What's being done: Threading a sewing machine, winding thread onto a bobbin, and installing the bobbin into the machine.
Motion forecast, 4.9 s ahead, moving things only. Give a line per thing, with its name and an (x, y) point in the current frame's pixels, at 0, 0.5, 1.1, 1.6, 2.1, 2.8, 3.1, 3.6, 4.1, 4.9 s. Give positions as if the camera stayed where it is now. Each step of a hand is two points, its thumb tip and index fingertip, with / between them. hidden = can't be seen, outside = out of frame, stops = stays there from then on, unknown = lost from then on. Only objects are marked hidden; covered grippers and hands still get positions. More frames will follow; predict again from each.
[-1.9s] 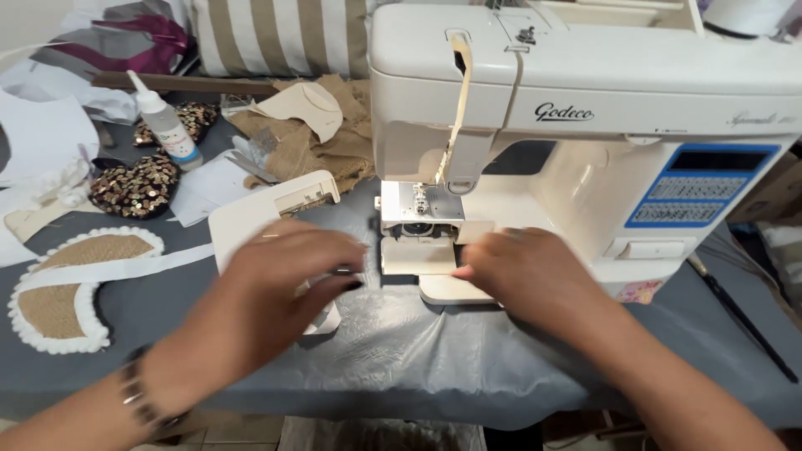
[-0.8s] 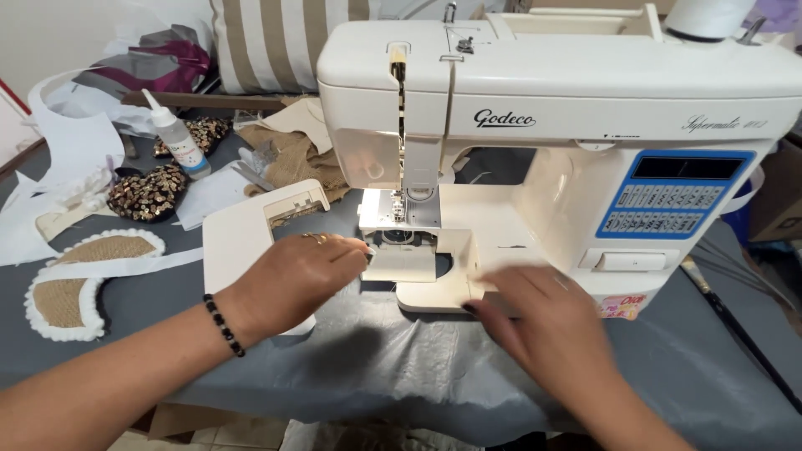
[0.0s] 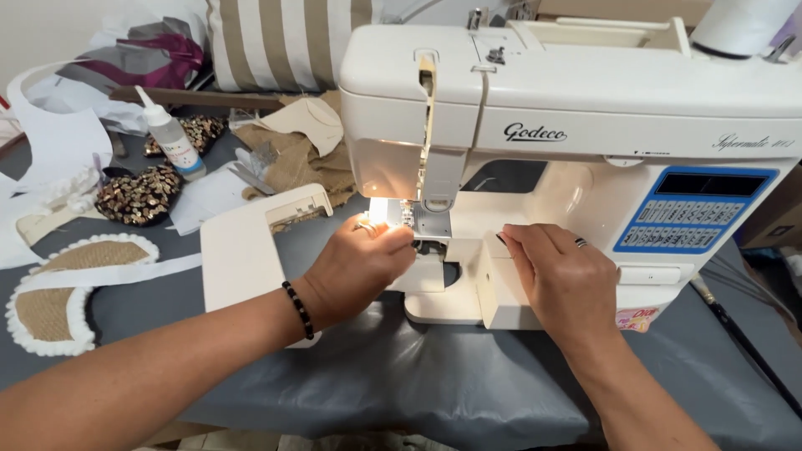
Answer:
left hand: (397, 241)/(393, 262) (405, 248)/(378, 240) (406, 242)/(388, 213) (411, 247)/(383, 209) (409, 239)/(378, 219) (343, 294)/(333, 288) (357, 245)/(342, 265) (372, 247)/(360, 267) (380, 247)/(382, 264) (345, 265)/(332, 273)
right hand: (510, 240)/(514, 236) (510, 244)/(510, 244) (503, 242)/(505, 242) (499, 238)/(504, 239) stops

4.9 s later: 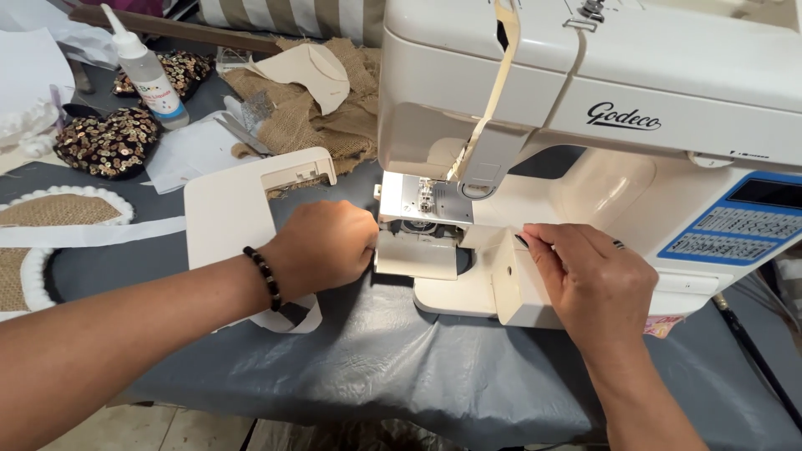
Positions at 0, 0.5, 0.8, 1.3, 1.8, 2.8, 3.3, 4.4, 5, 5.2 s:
left hand: (353, 243)/(338, 251) (372, 246)/(388, 270) (351, 255)/(373, 276) (355, 262)/(365, 289) (438, 287)/(483, 258) (405, 315)/(394, 328) (407, 212)/(426, 207) (379, 393)/(400, 364) (481, 106)/(502, 46) (530, 97)/(565, 3)
right hand: (535, 229)/(538, 233) (533, 231)/(537, 235) (533, 230)/(538, 235) (528, 234)/(533, 234) (462, 280)/(480, 291) (422, 241)/(400, 223) (417, 252)/(419, 255) (725, 26)/outside (743, 53)/(699, 37) (642, 104)/(619, 31)

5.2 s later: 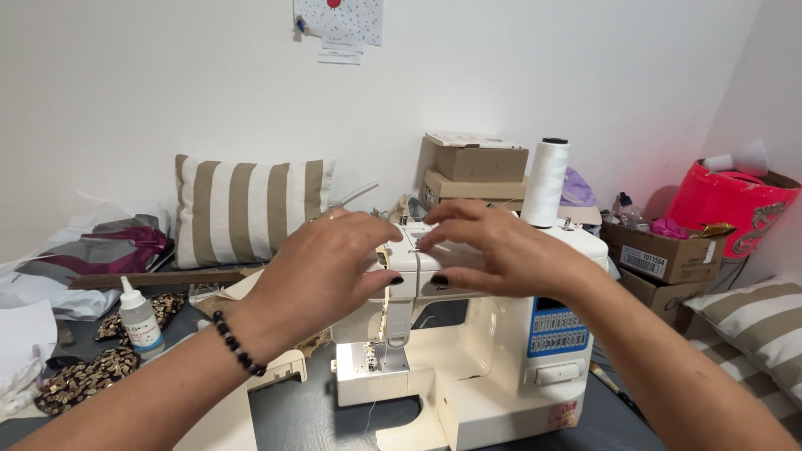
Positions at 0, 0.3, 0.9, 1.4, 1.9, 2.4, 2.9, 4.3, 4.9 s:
white sewing thread: hidden hidden (434, 227) (441, 228) (467, 232) (400, 307) (246, 190) (258, 191) (360, 170)
left hand: (396, 279)/(398, 243) (397, 273)/(399, 240) (410, 239)/(412, 234) (418, 238)/(412, 249) (459, 237)/(459, 266) (316, 293)/(295, 332) (89, 142)/(144, 161) (186, 123)/(209, 133) (240, 121)/(255, 135)
right hand: (442, 273)/(425, 247) (447, 261)/(440, 238) (455, 228)/(449, 225) (458, 218)/(463, 222) (471, 227)/(473, 230) (465, 252)/(460, 249) (431, 298)/(407, 241) (242, 253)/(249, 226) (429, 221)/(425, 224)

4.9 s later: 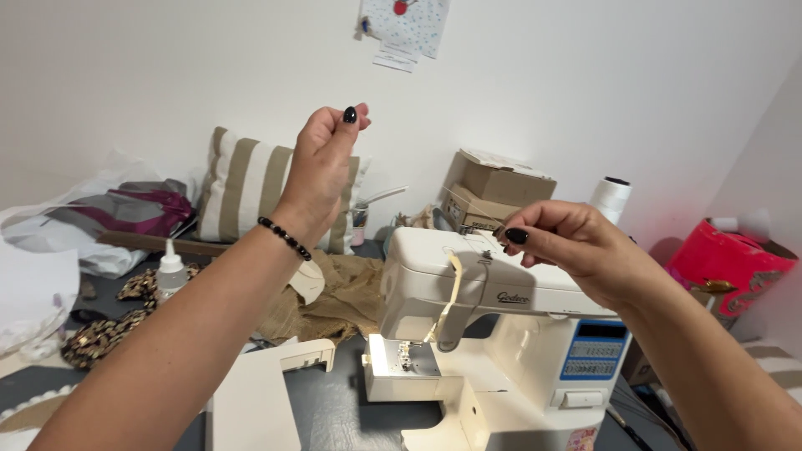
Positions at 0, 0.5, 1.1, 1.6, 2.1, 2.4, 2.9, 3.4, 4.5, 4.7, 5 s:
white sewing thread: (432, 175) (441, 197) (467, 207) (505, 218) (496, 252) (496, 268) (488, 273) (471, 329) (481, 322) (486, 375) (491, 374)
left hand: (353, 112)/(359, 127) (380, 179)/(378, 186) (460, 294)/(477, 253) (482, 315)/(481, 251) (469, 309)/(480, 238) (449, 304)/(471, 223) (461, 313)/(473, 266) (464, 346)/(462, 354) (488, 339)/(499, 329) (491, 402)/(510, 419) (479, 448)/outside
right hand: (516, 233)/(507, 235) (506, 212)/(500, 219) (466, 200)/(464, 203) (521, 204)/(513, 188) (501, 280)/(503, 242) (503, 284)/(505, 275) (496, 296)/(493, 288) (484, 395)/(495, 363) outside outside (536, 414)/(513, 393)

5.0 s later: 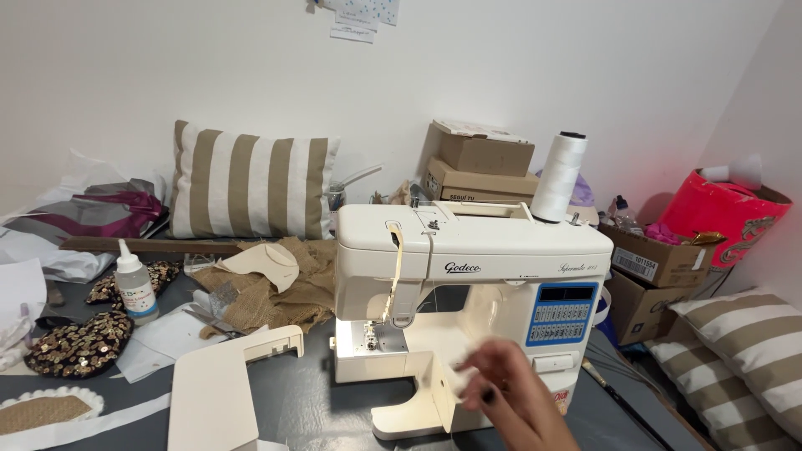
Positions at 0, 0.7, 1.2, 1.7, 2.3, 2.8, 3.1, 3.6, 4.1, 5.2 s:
white sewing thread: (451, 351) (429, 378) (448, 263) (439, 260) (427, 248) (430, 251) (432, 247) (449, 271) (419, 304) (371, 321)
left hand: (440, 425)/(449, 437) (427, 338)/(447, 345) (469, 321)/(488, 323) (477, 324)/(489, 330) (454, 301)/(466, 307) (448, 298)/(462, 303) (450, 298)/(461, 309) (452, 326)/(478, 316) (388, 361)/(413, 350) (355, 326)/(351, 322)
right hand: (488, 389)/(471, 369) (432, 419)/(428, 418) (423, 202)/(435, 213) (400, 192)/(406, 206) (387, 190)/(390, 209) (408, 199)/(414, 213) (406, 180)/(416, 190) (453, 222)/(444, 217) (445, 218)/(429, 217) unknown

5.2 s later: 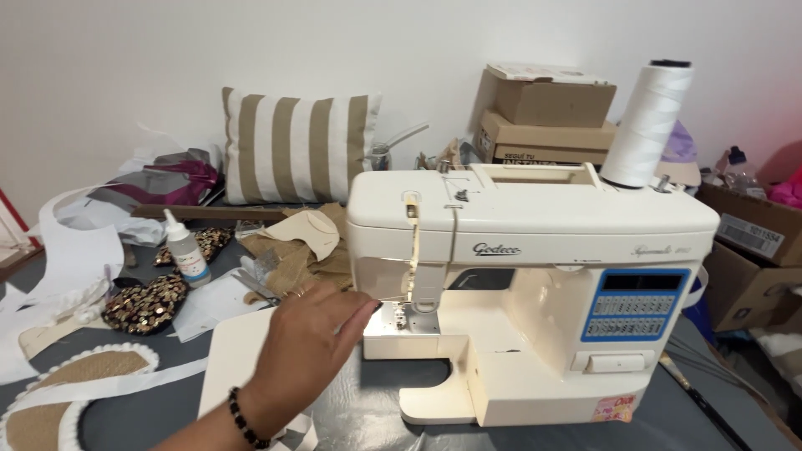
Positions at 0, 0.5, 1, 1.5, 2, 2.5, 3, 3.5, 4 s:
white sewing thread: (391, 304) (400, 264) (416, 213) (417, 192) (387, 217) (407, 429) (399, 354) (407, 339) (407, 336)
left hand: (372, 310)/(369, 304) (381, 240)/(368, 278) (415, 174)/(372, 211) (407, 175)/(376, 194) (368, 224)/(337, 265) outside (379, 370)/(379, 348) (341, 362)/(364, 339) (340, 353)/(364, 337)

